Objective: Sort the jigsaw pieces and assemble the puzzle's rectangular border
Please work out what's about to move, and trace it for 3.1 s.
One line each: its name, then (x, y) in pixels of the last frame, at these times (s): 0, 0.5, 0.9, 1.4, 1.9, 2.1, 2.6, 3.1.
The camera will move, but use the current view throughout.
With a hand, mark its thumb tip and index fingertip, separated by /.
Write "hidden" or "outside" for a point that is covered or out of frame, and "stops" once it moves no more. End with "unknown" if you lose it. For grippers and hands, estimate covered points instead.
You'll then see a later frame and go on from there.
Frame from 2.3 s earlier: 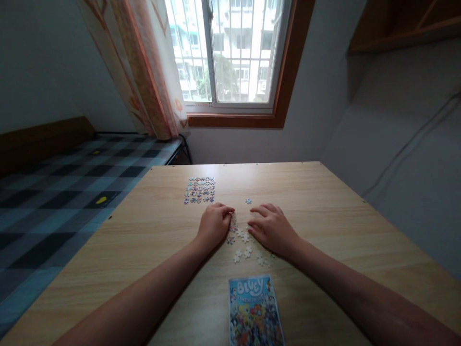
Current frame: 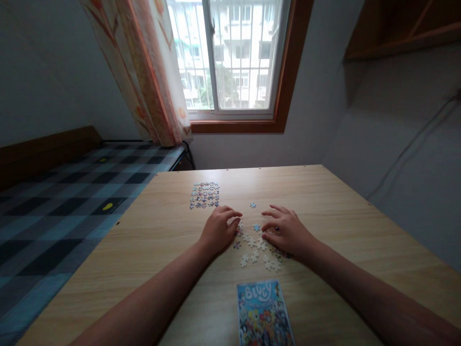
purple-blue jigsaw piece: hidden (258, 236) (226, 204) (178, 201) (182, 194) (183, 191) (186, 185) (188, 186)
left hand: (238, 218)/(242, 218) (258, 240)/(260, 237) (223, 206)/(223, 208) (173, 205)/(175, 206) (179, 203)/(180, 204) (180, 199)/(182, 197) (184, 188)/(188, 187) (187, 189)/(189, 188)
right hand: (264, 236)/(263, 234) (259, 235)/(262, 237) (274, 216)/(273, 222) (280, 208)/(280, 215) stops

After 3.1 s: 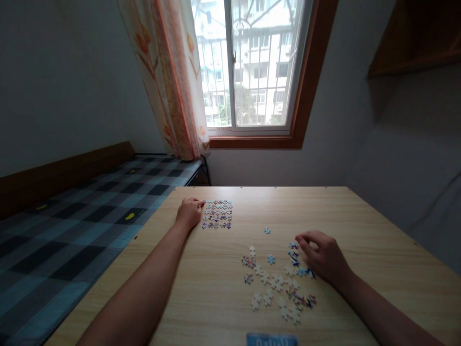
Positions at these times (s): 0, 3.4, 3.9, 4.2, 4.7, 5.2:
left hand: (202, 204)/(205, 203) (186, 216)/(183, 215) (187, 216)/(184, 214) (188, 213)/(186, 212) (192, 207)/(191, 204) (192, 206)/(191, 202)

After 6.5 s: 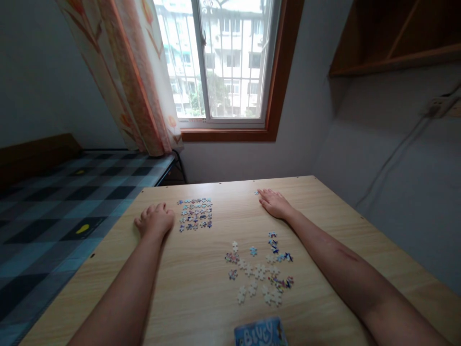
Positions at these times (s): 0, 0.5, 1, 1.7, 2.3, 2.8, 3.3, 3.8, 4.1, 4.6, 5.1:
white-backed bluish jigsaw piece: (235, 245) (235, 245) (235, 245) (254, 215) (270, 199) (264, 194) stops
sky blue jigsaw piece: (253, 251) (253, 251) (253, 251) (253, 251) (253, 251) (253, 251) (253, 251) (253, 251) (253, 251) (253, 253) (263, 209)
right hand: (260, 200)/(258, 191) (260, 201)/(259, 190) (244, 229)/(238, 228) (259, 216)/(257, 219) (272, 200)/(268, 200) (267, 200)/(262, 194) (263, 200)/(262, 192) (263, 201)/(262, 193) (264, 200)/(262, 190) (254, 255)/(249, 251) (265, 209)/(262, 212)

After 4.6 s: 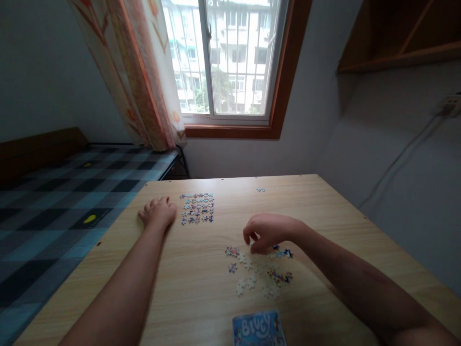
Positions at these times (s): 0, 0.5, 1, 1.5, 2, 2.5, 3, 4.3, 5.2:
sky blue jigsaw piece: (252, 247) (264, 206) (270, 192) (268, 190) stops
pink and orange jigsaw piece: (235, 253) (235, 253) (235, 253) (235, 253) (235, 253) (235, 253) (234, 253) (281, 193) (274, 189)
right hand: (254, 249)/(249, 246) (266, 206)/(263, 208) (273, 194)/(270, 192) (272, 194)/(267, 191) (272, 194)/(268, 190) (269, 194)/(263, 189) (235, 254)/(233, 254) (284, 194)/(279, 194) (273, 196)/(272, 188)

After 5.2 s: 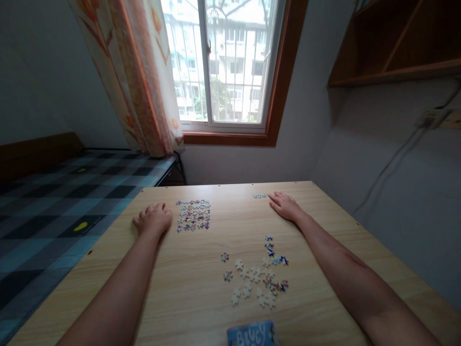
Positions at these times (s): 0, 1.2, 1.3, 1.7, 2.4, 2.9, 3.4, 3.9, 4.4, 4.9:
purple multicolored jigsaw piece: (225, 257) (225, 257) (225, 257) (225, 257) (261, 213) (274, 196) stops
right hand: (270, 203)/(269, 195) (268, 205)/(269, 195) (270, 205)/(269, 194) (240, 233)/(235, 236) (264, 215)/(261, 216) (276, 199)/(273, 197) (274, 200)/(272, 198) (276, 198)/(272, 197) (275, 198)/(272, 195) (273, 199)/(269, 195)

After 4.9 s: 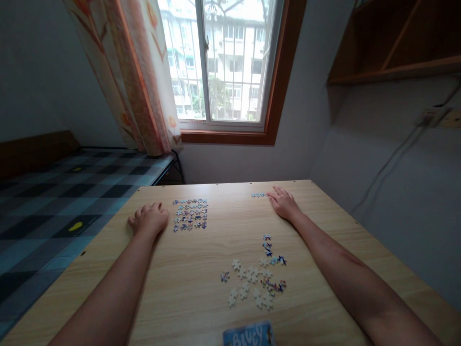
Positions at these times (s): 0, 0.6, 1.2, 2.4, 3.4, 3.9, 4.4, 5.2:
dark blue and white jigsaw piece: (267, 237) (267, 237) (267, 237) (267, 237) (267, 237) (259, 204) (256, 201) (255, 201)
right hand: (271, 198)/(268, 194) (275, 195)/(273, 193) (270, 198)/(266, 194) (264, 220)/(266, 220) (268, 201)/(267, 202) (260, 205)/(258, 207) (258, 204)/(255, 203) (258, 203)/(254, 201)

